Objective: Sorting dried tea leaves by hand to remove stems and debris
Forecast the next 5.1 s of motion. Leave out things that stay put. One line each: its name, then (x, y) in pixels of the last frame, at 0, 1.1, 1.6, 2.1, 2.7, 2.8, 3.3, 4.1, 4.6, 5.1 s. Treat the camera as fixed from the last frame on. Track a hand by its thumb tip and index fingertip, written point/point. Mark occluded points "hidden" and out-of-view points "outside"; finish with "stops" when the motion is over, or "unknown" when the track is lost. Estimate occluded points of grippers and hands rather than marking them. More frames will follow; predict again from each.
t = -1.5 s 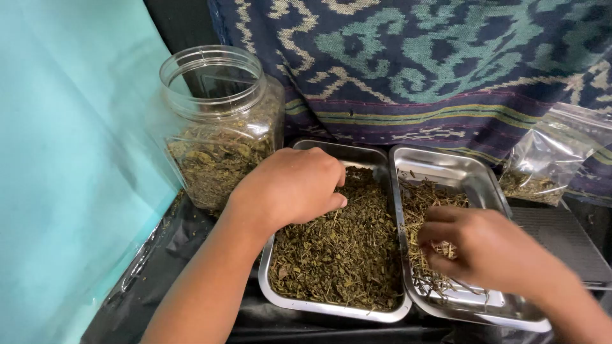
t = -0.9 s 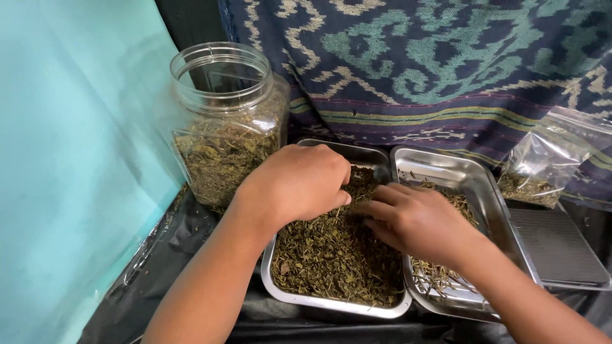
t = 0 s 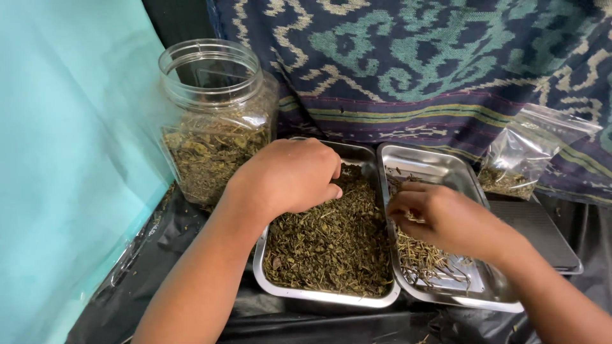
left hand: (336, 189)/(313, 200) (330, 180)/(320, 177) (336, 169)/(328, 167) (334, 170)/(324, 175) (334, 170)/(329, 163) (331, 171)/(327, 164) (334, 165)/(327, 165) (337, 168)/(330, 163) (335, 167)/(325, 171) (335, 172)/(329, 164)
right hand: (394, 227)/(395, 220) (419, 230)/(410, 219) (318, 178)/(315, 174) (320, 187)/(318, 189) (322, 165)/(322, 171) (321, 168)/(321, 174) (316, 176)/(313, 183) (316, 180)/(316, 188) (323, 199)/(318, 185) (328, 236)/(323, 222)

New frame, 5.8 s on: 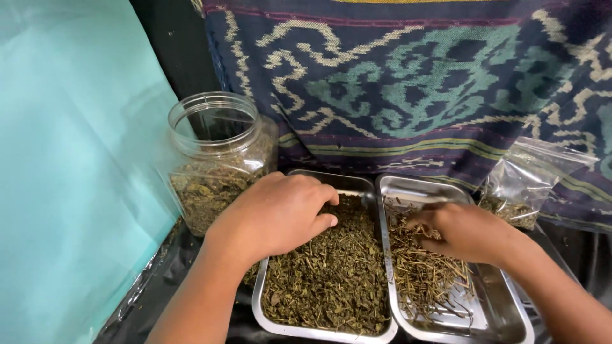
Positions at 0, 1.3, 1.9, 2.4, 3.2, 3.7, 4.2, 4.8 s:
left hand: (334, 221)/(334, 207) (332, 218)/(333, 201) (329, 215)/(329, 207) (330, 218)/(325, 208) (326, 216)/(323, 209) (327, 216)/(327, 199) stops
right hand: (419, 243)/(409, 229) (354, 195)/(353, 197) (340, 217)/(346, 213) (322, 249)/(313, 242) (337, 240)/(333, 230) (390, 297)/(380, 302) (359, 258)/(341, 246) (344, 204)/(335, 202)

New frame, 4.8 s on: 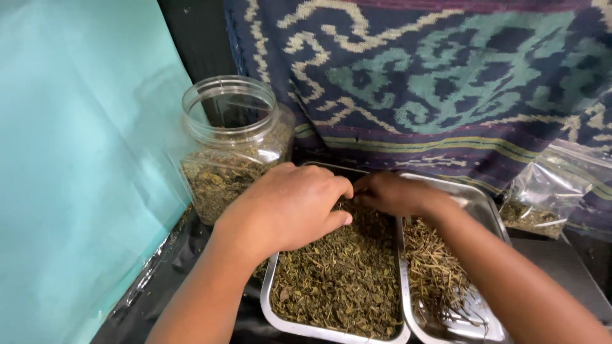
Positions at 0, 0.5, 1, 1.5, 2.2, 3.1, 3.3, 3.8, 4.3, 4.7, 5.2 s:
left hand: (349, 216)/(349, 197) (348, 217)/(347, 199) (347, 212)/(345, 196) (350, 216)/(348, 197) (347, 215)/(348, 195) (346, 217)/(349, 195) (346, 219)/(347, 198) (348, 214)/(347, 193) (346, 217)/(349, 194) (346, 217)/(341, 206) (346, 218)/(336, 209)
right hand: (358, 201)/(349, 199) (364, 212)/(345, 220) (344, 266)/(327, 255) (398, 250)/(402, 258) (357, 256)/(343, 242) (409, 250)/(411, 250) (420, 245)/(412, 232) (381, 240)/(373, 235) (356, 204)/(354, 199) (351, 204)/(351, 199) (345, 186)/(327, 180)

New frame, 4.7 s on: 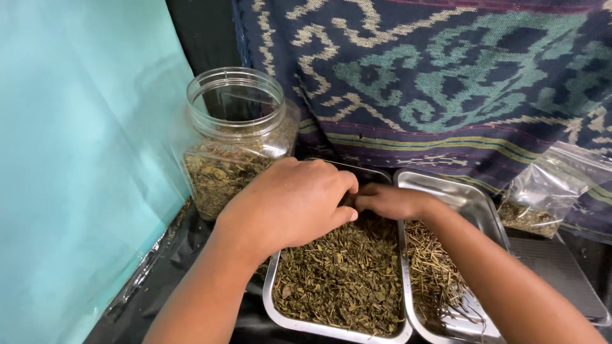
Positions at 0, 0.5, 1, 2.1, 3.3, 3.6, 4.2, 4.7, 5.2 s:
left hand: (353, 216)/(347, 203) (353, 216)/(342, 206) (353, 217)/(344, 207) (351, 214)/(345, 205) (360, 229)/(351, 220) (363, 233)/(349, 226) (358, 234)/(347, 224) (360, 240)/(346, 234) (339, 227)/(340, 241)
right hand: (353, 202)/(351, 197) (347, 183)/(328, 177) (330, 195)/(323, 199) (323, 189)/(320, 196) (418, 222)/(392, 221) (396, 256)/(391, 242) (408, 248)/(403, 243) (390, 265)/(389, 257) (388, 274)/(386, 263)

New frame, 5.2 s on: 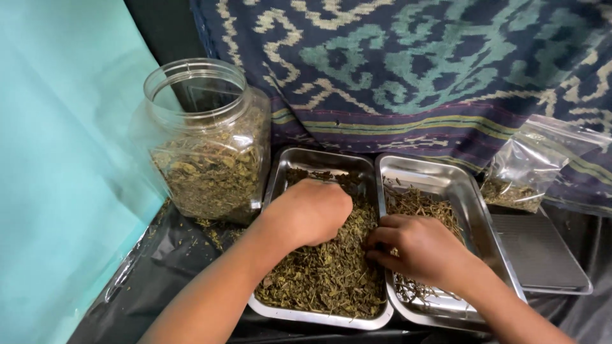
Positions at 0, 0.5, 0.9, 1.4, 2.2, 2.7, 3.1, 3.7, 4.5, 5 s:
pinch of dried tea leaves: hidden (350, 205) hidden hidden (270, 108) hidden hidden hidden hidden hidden
left hand: (317, 214)/(320, 227) (345, 212)/(326, 212) (343, 215)/(317, 228) (321, 221)/(320, 235) (282, 117)/(281, 106) (222, 84)/(221, 85) (305, 128)/(302, 118) (328, 247)/(315, 231) (310, 211)/(307, 223) (336, 208)/(340, 211)
right hand: (370, 257)/(368, 246) (417, 235)/(410, 231) (456, 228)/(449, 223) (430, 239)/(417, 229) (399, 243)/(395, 243) (441, 240)/(435, 240) (429, 245)/(423, 242) (411, 254)/(406, 251) (397, 256)/(394, 251) (374, 245)/(365, 228)

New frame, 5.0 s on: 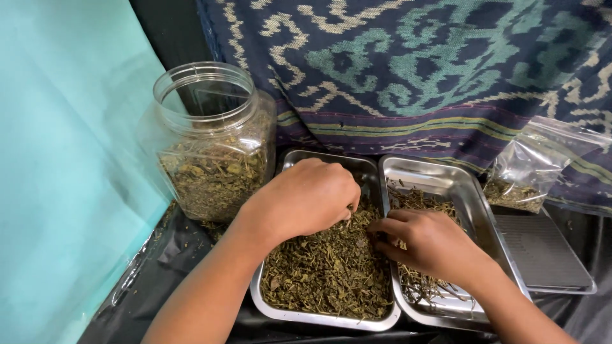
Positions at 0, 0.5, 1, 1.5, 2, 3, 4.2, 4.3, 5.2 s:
left hand: (343, 211)/(346, 213) (347, 209)/(350, 205) (345, 205)/(347, 203) (332, 206)/(325, 217) (346, 207)/(349, 205) (349, 208)/(349, 202) (343, 211)/(342, 215) (347, 207)/(346, 205) (353, 193)/(340, 187)
right hand: (379, 247)/(371, 230) (376, 250)/(372, 245) (426, 229)/(416, 226) (436, 233)/(434, 236) (424, 238)/(413, 210) (401, 240)/(394, 230) (403, 236)/(392, 226) (401, 232)/(392, 220) (360, 248)/(352, 233)

